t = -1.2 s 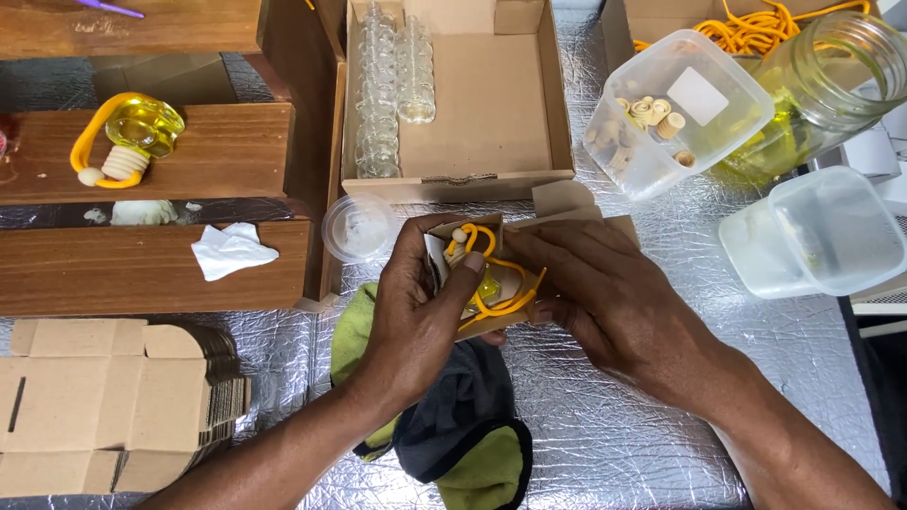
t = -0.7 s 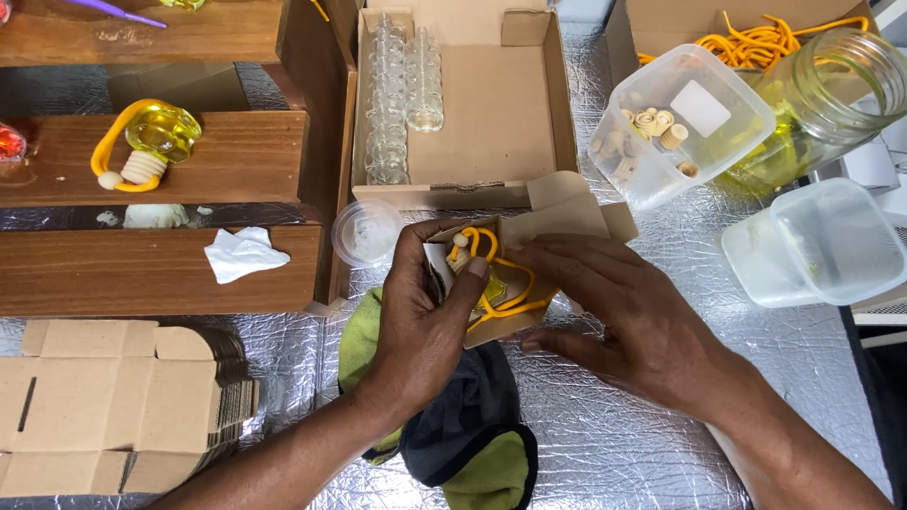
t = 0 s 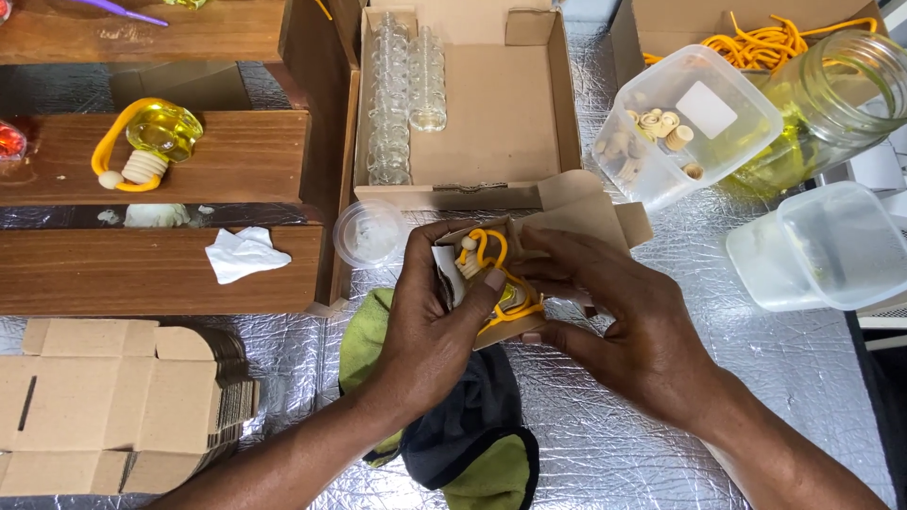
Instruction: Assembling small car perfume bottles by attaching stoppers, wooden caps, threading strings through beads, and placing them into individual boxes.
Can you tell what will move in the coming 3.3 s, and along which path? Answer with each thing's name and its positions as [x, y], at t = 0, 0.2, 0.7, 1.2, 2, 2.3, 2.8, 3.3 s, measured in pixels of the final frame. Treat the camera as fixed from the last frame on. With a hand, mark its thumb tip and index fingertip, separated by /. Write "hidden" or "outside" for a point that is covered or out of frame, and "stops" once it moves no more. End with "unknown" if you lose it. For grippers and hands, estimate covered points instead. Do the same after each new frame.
small brown cardboard box with lid flap: [506, 272] [508, 276] [510, 282] [529, 279] [529, 283] [526, 277] [523, 273] [516, 269]
yellow perfume bottle with wooden cap and orange cord: [492, 282] [494, 285] [493, 290] [512, 291] [510, 299] [508, 288] [507, 283] [495, 279]
left hand: [495, 274]/[480, 235] [497, 279]/[481, 242] [510, 292]/[487, 235] [548, 382]/[509, 230] [549, 350]/[506, 244] [541, 340]/[500, 244] [475, 258]/[492, 232] [481, 258]/[484, 229]
right hand: [526, 333]/[527, 233] [531, 331]/[524, 237] [533, 336]/[520, 242] [552, 335]/[535, 246] [572, 346]/[541, 268] [545, 347]/[525, 248] [534, 330]/[521, 245] [493, 342]/[508, 297]

